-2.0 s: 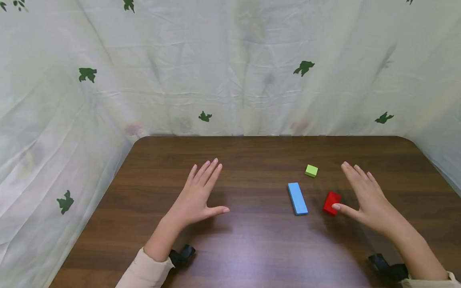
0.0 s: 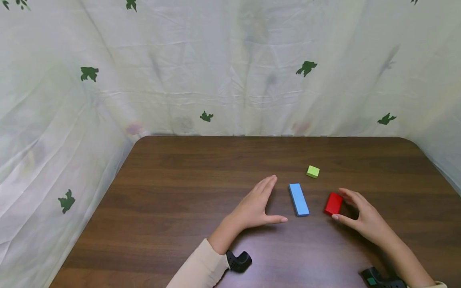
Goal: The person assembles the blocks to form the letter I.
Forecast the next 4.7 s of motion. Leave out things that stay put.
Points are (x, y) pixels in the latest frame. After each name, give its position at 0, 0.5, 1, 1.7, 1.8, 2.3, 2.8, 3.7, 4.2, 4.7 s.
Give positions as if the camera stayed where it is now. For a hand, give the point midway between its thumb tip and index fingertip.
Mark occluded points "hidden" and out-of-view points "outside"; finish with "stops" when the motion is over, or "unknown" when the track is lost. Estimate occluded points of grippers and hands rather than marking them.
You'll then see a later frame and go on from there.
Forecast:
long light blue block: (299, 199) (299, 199) (300, 199) (301, 197) (302, 196) (301, 196) (284, 192) (267, 197) (266, 198) (264, 200)
left hand: (275, 197) (283, 199) (291, 198) (293, 197) (293, 197) (292, 197) (276, 193) (258, 196) unknown

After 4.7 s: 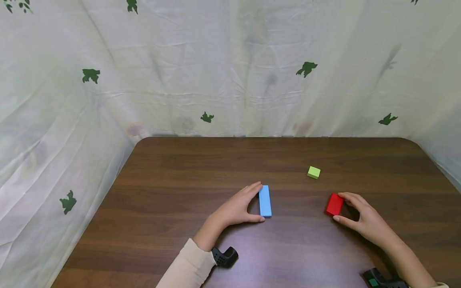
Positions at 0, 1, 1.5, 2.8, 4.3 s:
red rectangular block: (334, 205) (334, 204) (333, 201) (301, 203) (273, 227)
right hand: (328, 206) (330, 206) (328, 202) (296, 206) (267, 227)

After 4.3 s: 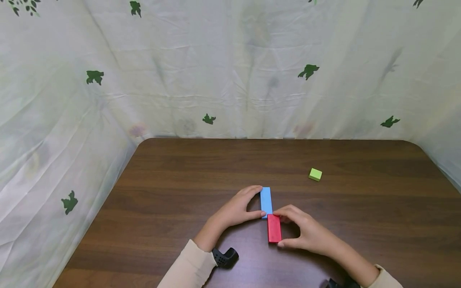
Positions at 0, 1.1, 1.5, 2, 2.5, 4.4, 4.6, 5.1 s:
right hand: (268, 228) (263, 236) (264, 237) (264, 233) (263, 233) (263, 233) (264, 230) (270, 215)

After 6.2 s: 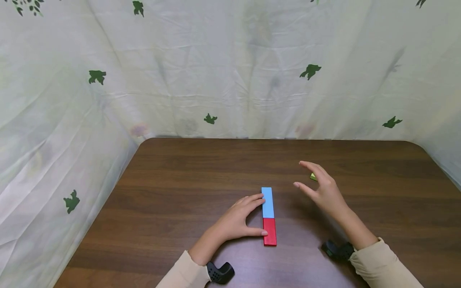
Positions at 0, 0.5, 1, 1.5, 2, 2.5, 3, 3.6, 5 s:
small lime green block: (314, 176) (314, 176) (314, 176) (314, 176) (314, 176) (317, 174) (316, 172) (311, 169) (284, 164)
right hand: (291, 174) (301, 168) (308, 167) (309, 171) (311, 174) (311, 174) (309, 172) (304, 169) (276, 164)

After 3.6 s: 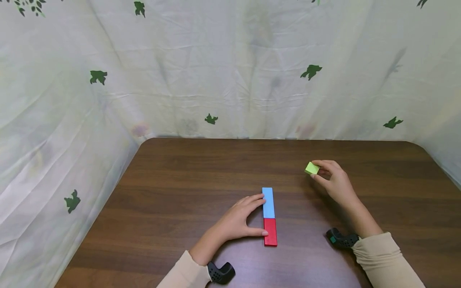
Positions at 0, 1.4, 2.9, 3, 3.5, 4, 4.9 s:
small lime green block: (312, 169) (284, 163) (273, 173) (272, 174) (272, 177) (271, 177) (268, 178)
right hand: (305, 169) (277, 164) (266, 173) (266, 173) (265, 176) stops

